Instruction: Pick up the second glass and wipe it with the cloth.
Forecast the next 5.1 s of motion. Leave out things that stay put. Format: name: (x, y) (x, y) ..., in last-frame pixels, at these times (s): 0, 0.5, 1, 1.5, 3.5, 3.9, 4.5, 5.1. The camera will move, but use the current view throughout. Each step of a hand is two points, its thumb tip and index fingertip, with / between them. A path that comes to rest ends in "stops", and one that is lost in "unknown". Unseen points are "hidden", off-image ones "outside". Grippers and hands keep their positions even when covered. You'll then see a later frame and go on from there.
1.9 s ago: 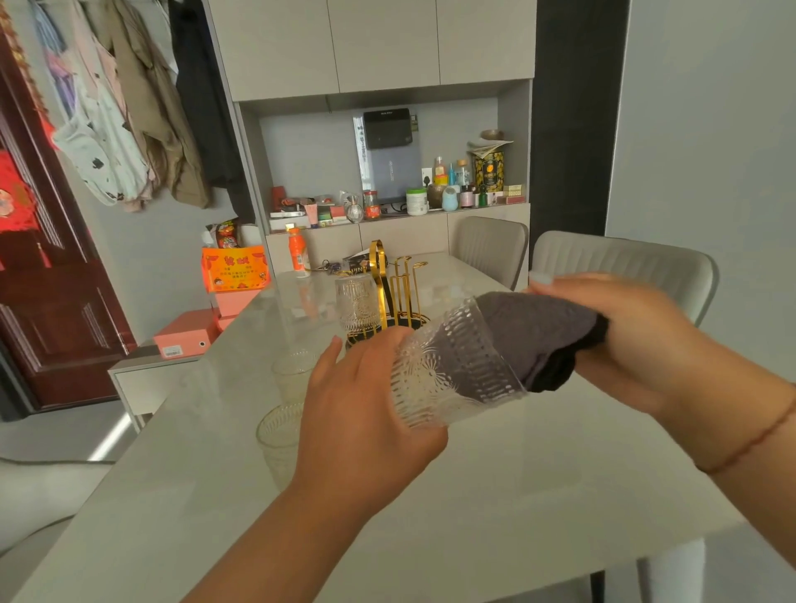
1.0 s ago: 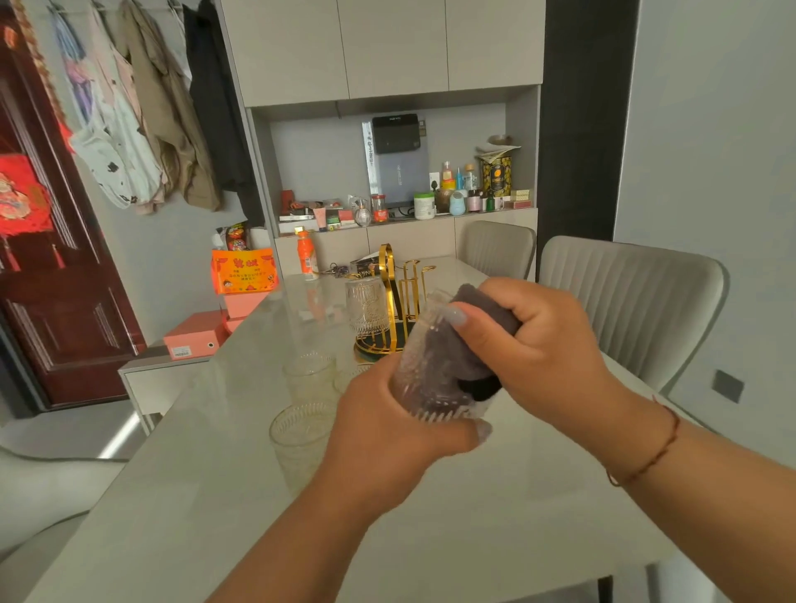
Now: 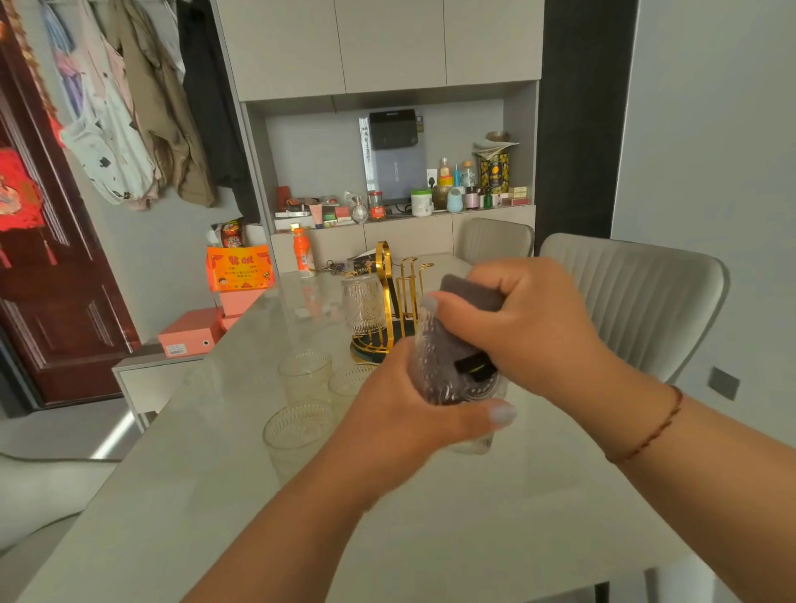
gray cloth with black trim: (460, 338) (468, 333) (470, 332) (473, 348) hidden (471, 456) (510, 398) (510, 354)
clear embossed drinking glass: (455, 370) (460, 375) (452, 382) (451, 412) (436, 352) (420, 338) (441, 411) (454, 350)
left hand: (508, 411)/(483, 338) (485, 396)/(476, 342) (448, 371)/(508, 357) (471, 411)/(504, 366) (493, 396)/(428, 316) (479, 381)/(422, 293) (460, 424)/(472, 386) (451, 378)/(445, 355)
right hand: (423, 290)/(464, 322) (426, 276)/(475, 318) (433, 281)/(469, 318) (473, 311)/(466, 339) unknown

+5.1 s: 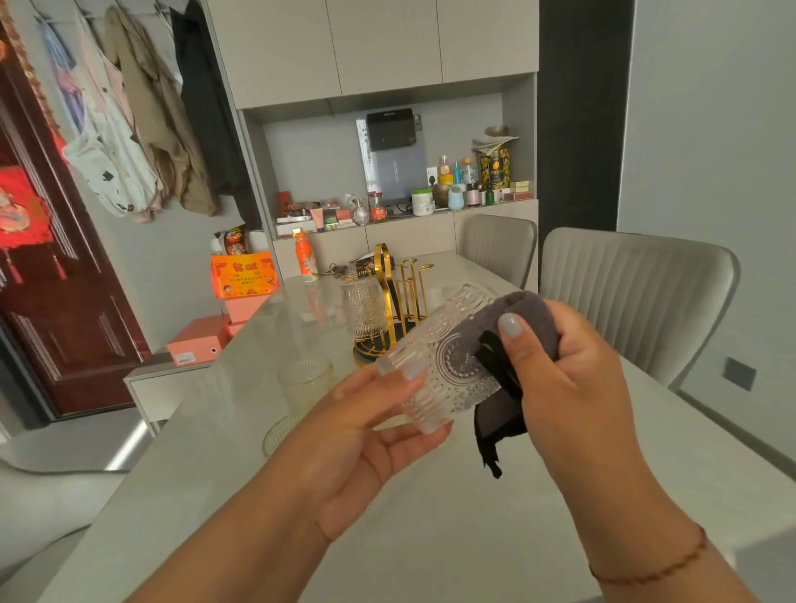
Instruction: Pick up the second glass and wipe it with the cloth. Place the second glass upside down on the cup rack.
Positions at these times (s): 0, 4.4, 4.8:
gray cloth with black trim: (506, 361) hidden (437, 443)
clear embossed drinking glass: (448, 358) (353, 294) (353, 294)
clear embossed drinking glass: (281, 438) (281, 438) (285, 470)
left hand: (445, 387)/(440, 363) (312, 371)/(286, 362) (326, 474)/(288, 426)

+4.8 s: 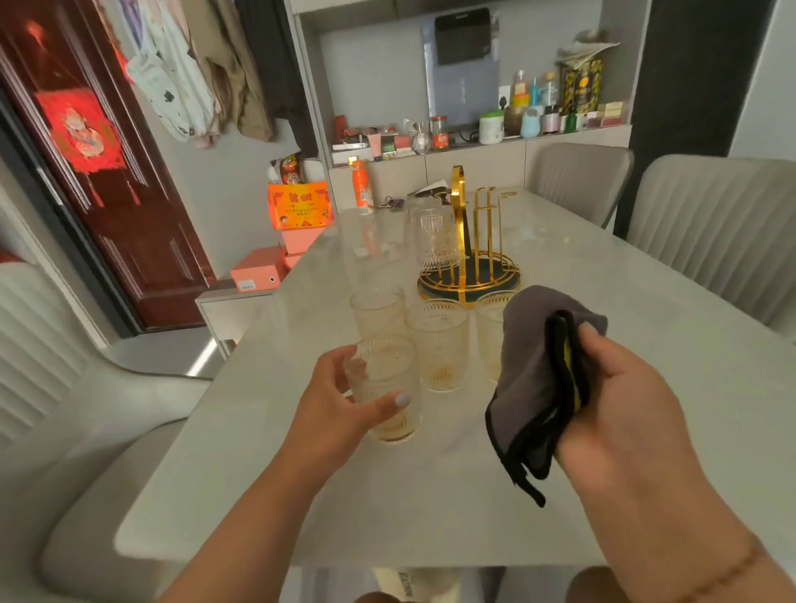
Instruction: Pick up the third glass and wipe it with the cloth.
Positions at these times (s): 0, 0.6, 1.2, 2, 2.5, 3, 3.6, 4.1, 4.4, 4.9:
gray cloth with black trim: (539, 379) (475, 310) (565, 332) (613, 381) (639, 383) (625, 354) (646, 363) (642, 351) (596, 269) (588, 327)
clear embossed drinking glass: (387, 388) (422, 379) (526, 351) (596, 351) (602, 364) (582, 364) (566, 359) (489, 332) (536, 392) (520, 407)
left hand: (411, 398)/(367, 349) (436, 321)/(457, 323) (530, 284)/(521, 279) (600, 272)/(536, 237) (640, 313)/(562, 263) (635, 338)/(574, 296) (665, 424)/(570, 292) (527, 338)/(524, 284) (564, 423)/(548, 346) (535, 429)/(563, 368)
right hand: (574, 322)/(543, 301) (438, 379)/(439, 301) (602, 271)/(534, 243) (649, 304)/(583, 288) (653, 316)/(574, 305) (620, 292)/(550, 307) (640, 310)/(558, 313) (682, 277)/(668, 287) (641, 180)/(578, 225) (650, 526)/(535, 397)

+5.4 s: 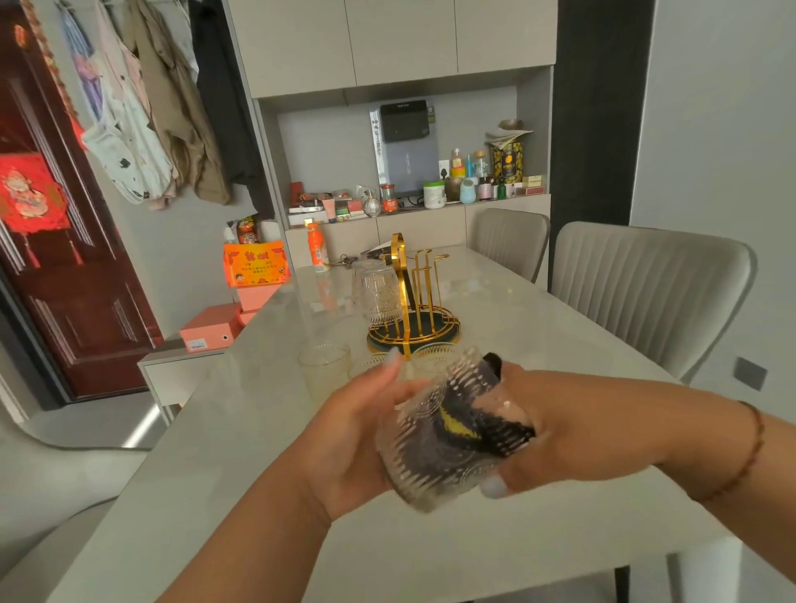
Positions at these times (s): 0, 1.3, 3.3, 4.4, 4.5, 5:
gray cloth with black trim: (458, 425) (449, 406) (434, 397) (455, 403) (462, 410) (473, 369)
clear embossed drinking glass: (450, 430) (445, 400) (439, 390) (455, 398) (460, 405) (426, 395)
left hand: (425, 360)/(470, 401) (414, 381)/(433, 383) (418, 366)/(434, 364) (488, 476)/(441, 326) (491, 470)/(467, 344) (448, 442)/(410, 352)
right hand: (465, 482)/(428, 448) (502, 528)/(421, 446) (468, 508)/(391, 431) (476, 475)/(428, 429) (463, 482)/(425, 432) (500, 286)/(452, 385)

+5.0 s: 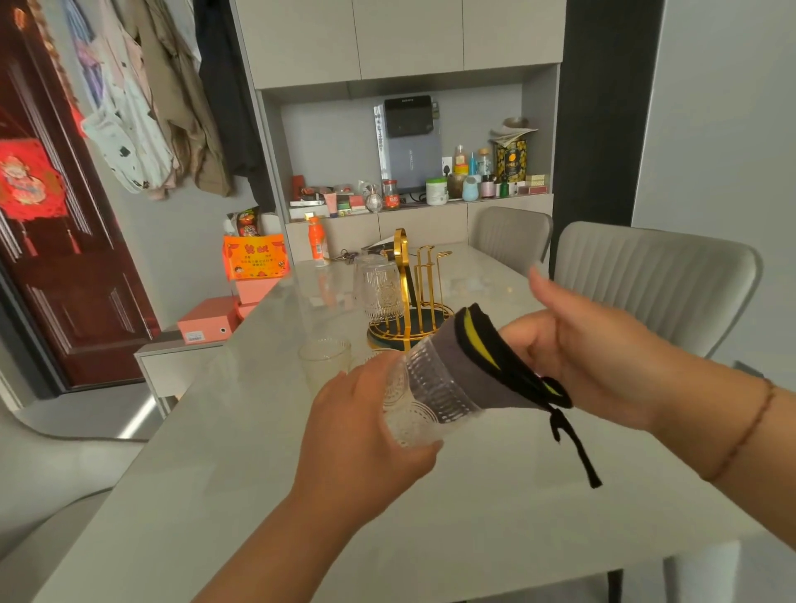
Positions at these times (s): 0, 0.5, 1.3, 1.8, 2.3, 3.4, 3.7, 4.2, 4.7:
gray cloth with black trim: (479, 367) (449, 381) (477, 327) (472, 337) (457, 342) (521, 391) (484, 440) (483, 450) (471, 480)
clear embossed drinking glass: (429, 392) (437, 387) (469, 378) (470, 385) (460, 406) (438, 361) (415, 346) (421, 351) (442, 352)
left hand: (451, 439)/(413, 348) (475, 431)/(438, 362) (492, 418)/(522, 375) (511, 422)/(507, 369) (504, 421)/(493, 370) (482, 392)/(448, 333) (469, 370)/(415, 312) (484, 389)/(418, 312) (506, 394)/(438, 297)
right hand: (508, 283)/(457, 382) (433, 333)/(449, 364) (449, 278)/(467, 299) (434, 294)/(463, 315) (424, 315)/(453, 332) (553, 360)/(516, 341) (533, 381)/(489, 371) (528, 381)/(474, 376) (520, 395)/(466, 390)

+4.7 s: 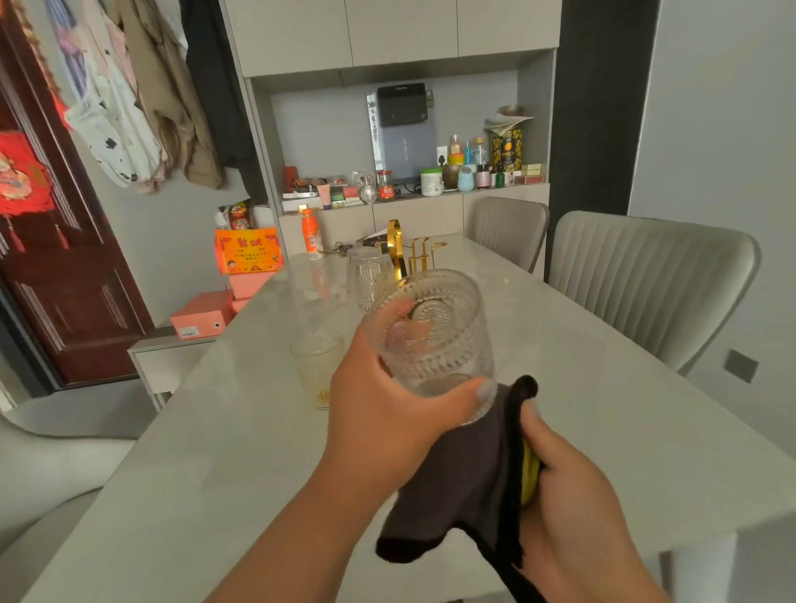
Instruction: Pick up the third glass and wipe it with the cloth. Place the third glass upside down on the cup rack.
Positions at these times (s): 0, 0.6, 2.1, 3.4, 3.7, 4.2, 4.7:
gray cloth with black trim: (466, 479) (529, 371) hidden hidden hidden hidden hidden
clear embossed drinking glass: (435, 348) (452, 415) hidden hidden hidden hidden (379, 262)
left hand: (502, 391)/(430, 291) (474, 437)/(471, 375) unknown
right hand: (516, 391)/(461, 386) (525, 359)/(496, 371) unknown

